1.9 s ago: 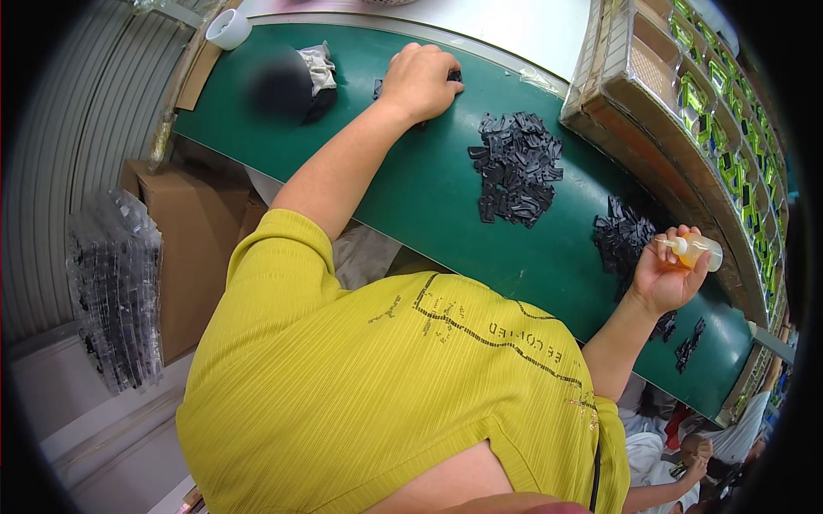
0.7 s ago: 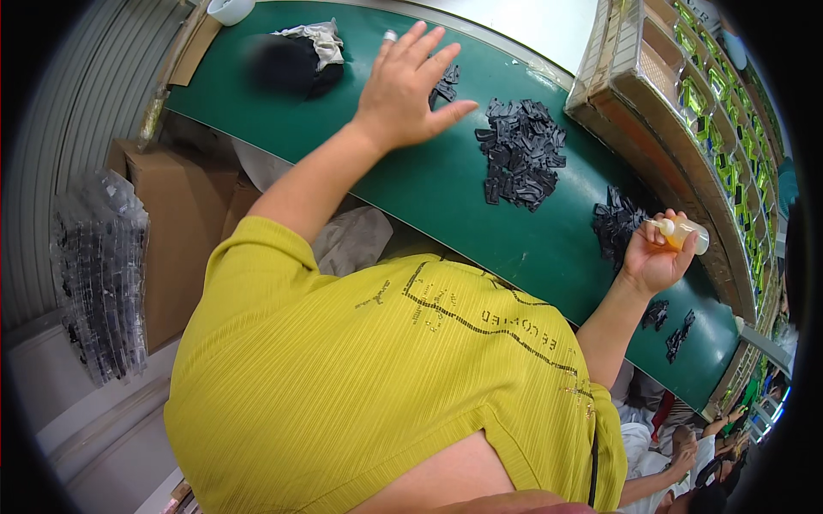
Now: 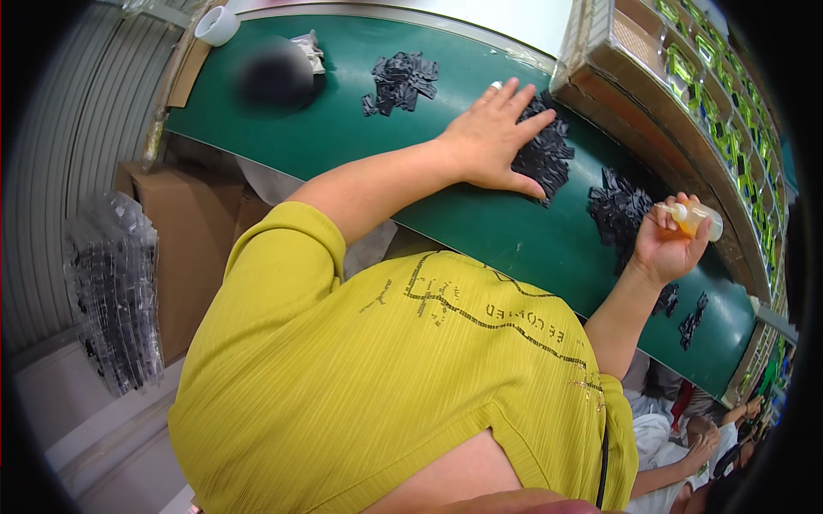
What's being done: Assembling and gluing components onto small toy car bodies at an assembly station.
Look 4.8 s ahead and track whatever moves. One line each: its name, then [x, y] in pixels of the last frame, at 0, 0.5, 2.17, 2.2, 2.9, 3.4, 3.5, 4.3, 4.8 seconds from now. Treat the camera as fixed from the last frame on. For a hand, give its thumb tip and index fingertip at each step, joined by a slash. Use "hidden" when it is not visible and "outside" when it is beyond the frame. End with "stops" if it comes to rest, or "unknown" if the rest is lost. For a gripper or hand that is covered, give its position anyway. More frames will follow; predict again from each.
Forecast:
squeeze bottle of amber glue: [697, 221] [691, 210] [689, 226] [687, 228] [694, 286] [694, 297] [693, 303] [691, 332] [690, 332]
small bunch of black plastic parts: [403, 82] [414, 86] [398, 119] [402, 121] [421, 172] [482, 199] [495, 204] [581, 252] [589, 264]
left hand: [538, 190]/[550, 111] [437, 76]/[422, 61] [428, 147]/[431, 79] [431, 150]/[437, 83] [438, 173]/[452, 144] [508, 252]/[532, 231] [533, 270]/[555, 252] [606, 199]/[611, 196] [585, 281]/[615, 258]
right hand: [709, 225]/[694, 197] [702, 212]/[686, 186] [701, 232]/[684, 201] [700, 233]/[683, 203] [703, 295]/[693, 259] [702, 307]/[694, 272] [702, 313]/[694, 279] [698, 342]/[694, 310] [695, 342]/[691, 311]

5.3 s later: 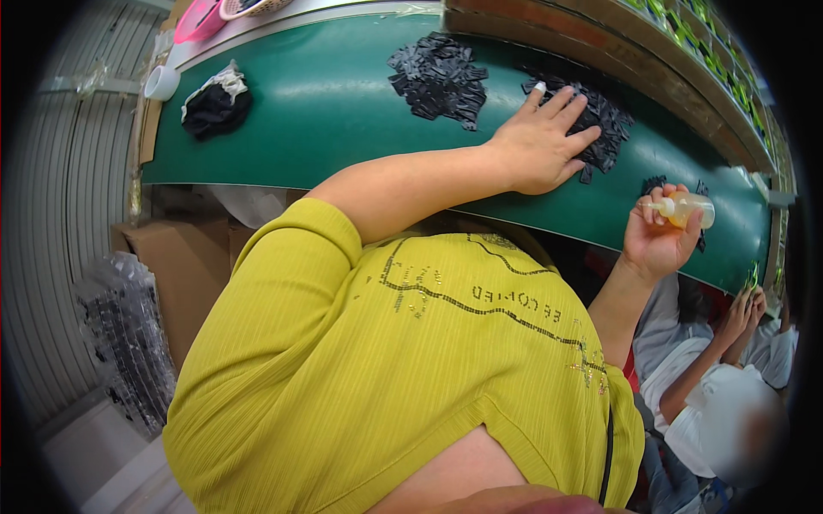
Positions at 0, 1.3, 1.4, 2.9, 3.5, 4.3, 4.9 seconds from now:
squeeze bottle of amber glue: [688, 209] [644, 51] [640, 50] [707, 116] [734, 169] [741, 158] [739, 160]
stack of trays with green toy car bodies: [649, 54] [649, 54] [649, 54] [608, 18] [614, 13] [626, 5] [639, 6]
left hand: [578, 169]/[592, 127] [515, 79]/[517, 77] [516, 77]/[519, 76] outside outside outside outside
right hand: [700, 219]/[682, 185] [663, 51]/[628, 31] [658, 49]/[624, 31] [721, 122]/[691, 91] [746, 174]/[732, 152] [752, 160]/[739, 142] [755, 167]/[743, 150]

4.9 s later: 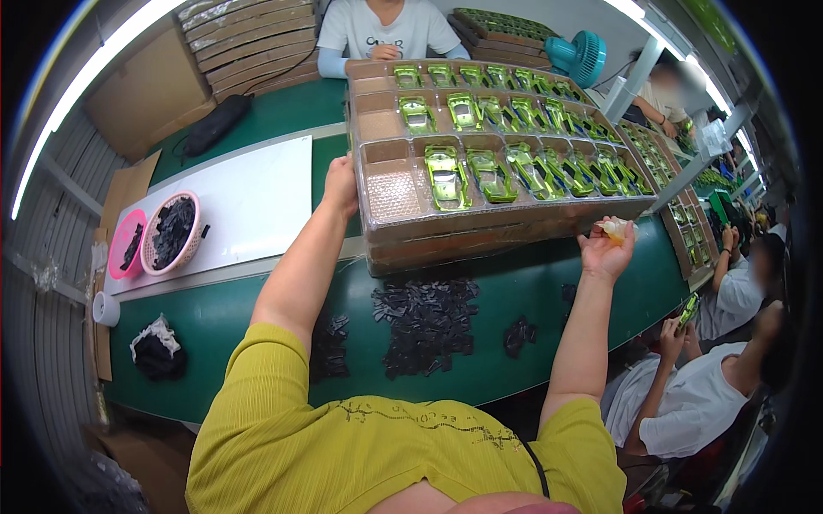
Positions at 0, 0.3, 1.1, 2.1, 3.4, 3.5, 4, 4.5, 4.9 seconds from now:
squeeze bottle of amber glue: [616, 231] [615, 230] [505, 262] [417, 284] [418, 285] [419, 285] [413, 284] [423, 290] [431, 289]
small black plastic part: hidden hidden [343, 294] [340, 327] [344, 326] [344, 325] [340, 329] [348, 331] [363, 317]
left hand: [359, 148]/[375, 158] [363, 148]/[377, 158] [337, 296]/[339, 282] [334, 330]/[338, 316] [336, 330]/[341, 317] [336, 330]/[341, 317] [335, 331]/[338, 316] [341, 335]/[345, 320] [358, 318]/[360, 306]
right hand: [631, 224]/[617, 219] [631, 223]/[617, 219] [528, 256]/[493, 247] [418, 287]/[406, 269] [414, 290]/[405, 272] [414, 290]/[405, 272] [408, 286]/[401, 271] [416, 293]/[409, 276] [416, 293]/[420, 266]

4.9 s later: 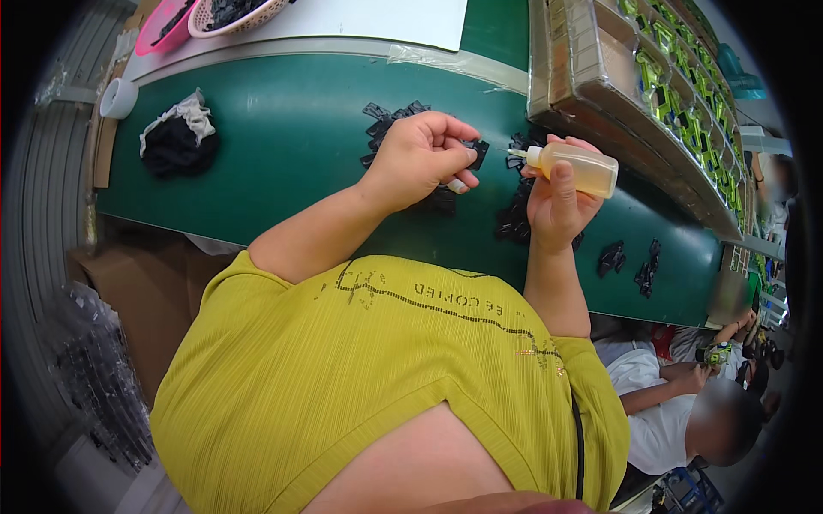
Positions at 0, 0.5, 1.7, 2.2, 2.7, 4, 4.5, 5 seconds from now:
squeeze bottle of amber glue: [576, 168] [566, 179] [562, 181] [555, 180] [589, 164] [620, 174] [618, 176] [603, 176]
small black plastic part: [476, 153] hidden [476, 170] [452, 105] [430, 56] [425, 18] hidden hidden
small black plastic part: hidden hidden hidden hidden hidden hidden [492, 163] [486, 181]
right hand: [562, 163]/[573, 138] [545, 170]/[555, 155] [542, 176]/[548, 161] [531, 175]/[539, 159] [595, 159]/[583, 143] [620, 172]/[612, 156] [617, 172]/[611, 158] [605, 173]/[598, 156]

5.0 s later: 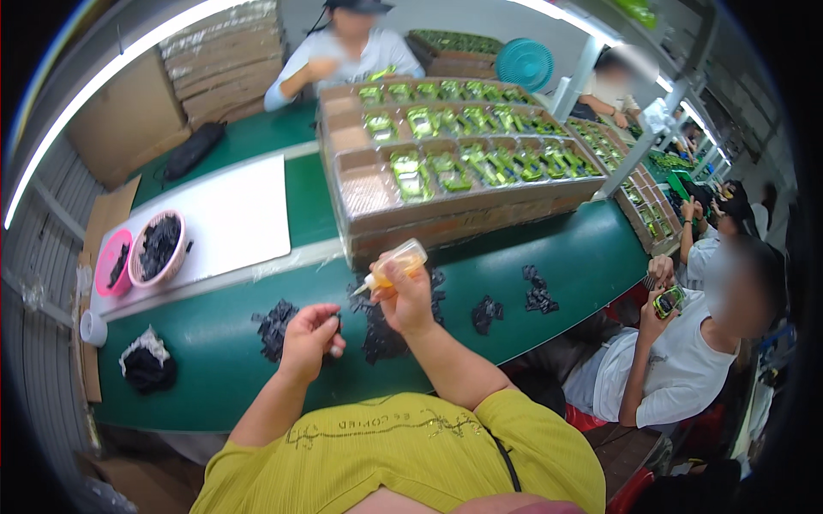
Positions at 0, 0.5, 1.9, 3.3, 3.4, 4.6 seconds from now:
squeeze bottle of amber glue: [399, 263] [390, 272] [393, 272] [414, 258] [413, 258] [431, 242]
small black plastic part: [336, 321] [313, 317] [314, 321] [236, 265] [234, 261] hidden
left hand: [338, 317]/[338, 308] [349, 312]/[348, 298] [352, 317]/[350, 308] [270, 251]/[265, 248] [262, 246]/[258, 243] [266, 229]/[253, 235]
right hand: [394, 261]/[389, 253] [379, 274]/[379, 261] [383, 272]/[383, 265] [412, 255]/[402, 251] [410, 256]/[402, 251] [429, 238]/[420, 233]

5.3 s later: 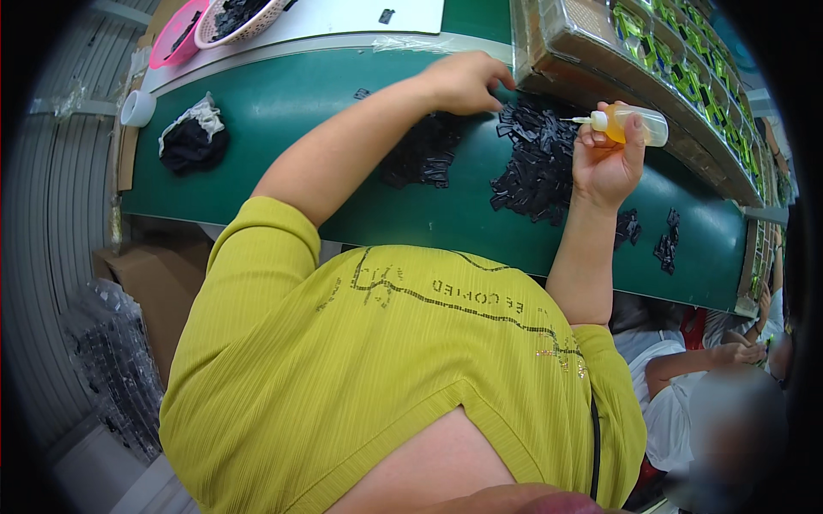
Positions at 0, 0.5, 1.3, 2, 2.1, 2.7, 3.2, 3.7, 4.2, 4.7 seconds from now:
squeeze bottle of amber glue: [633, 125] [632, 130] [618, 121] [619, 120] [619, 120] [617, 121] [621, 123] [622, 123] [620, 124] [586, 117]
left hand: [497, 106]/[505, 88] [490, 107]/[501, 94] [370, 8]/[353, 10] [417, 90]/[412, 80] [414, 83]/[409, 74] [400, 88]/[394, 90] [406, 94]/[398, 93] [469, 121]/[461, 102] [496, 125]/[505, 109] [469, 127]/[481, 104]
right hand: [637, 121]/[624, 105] [640, 127]/[623, 108] [621, 116]/[605, 101] unknown

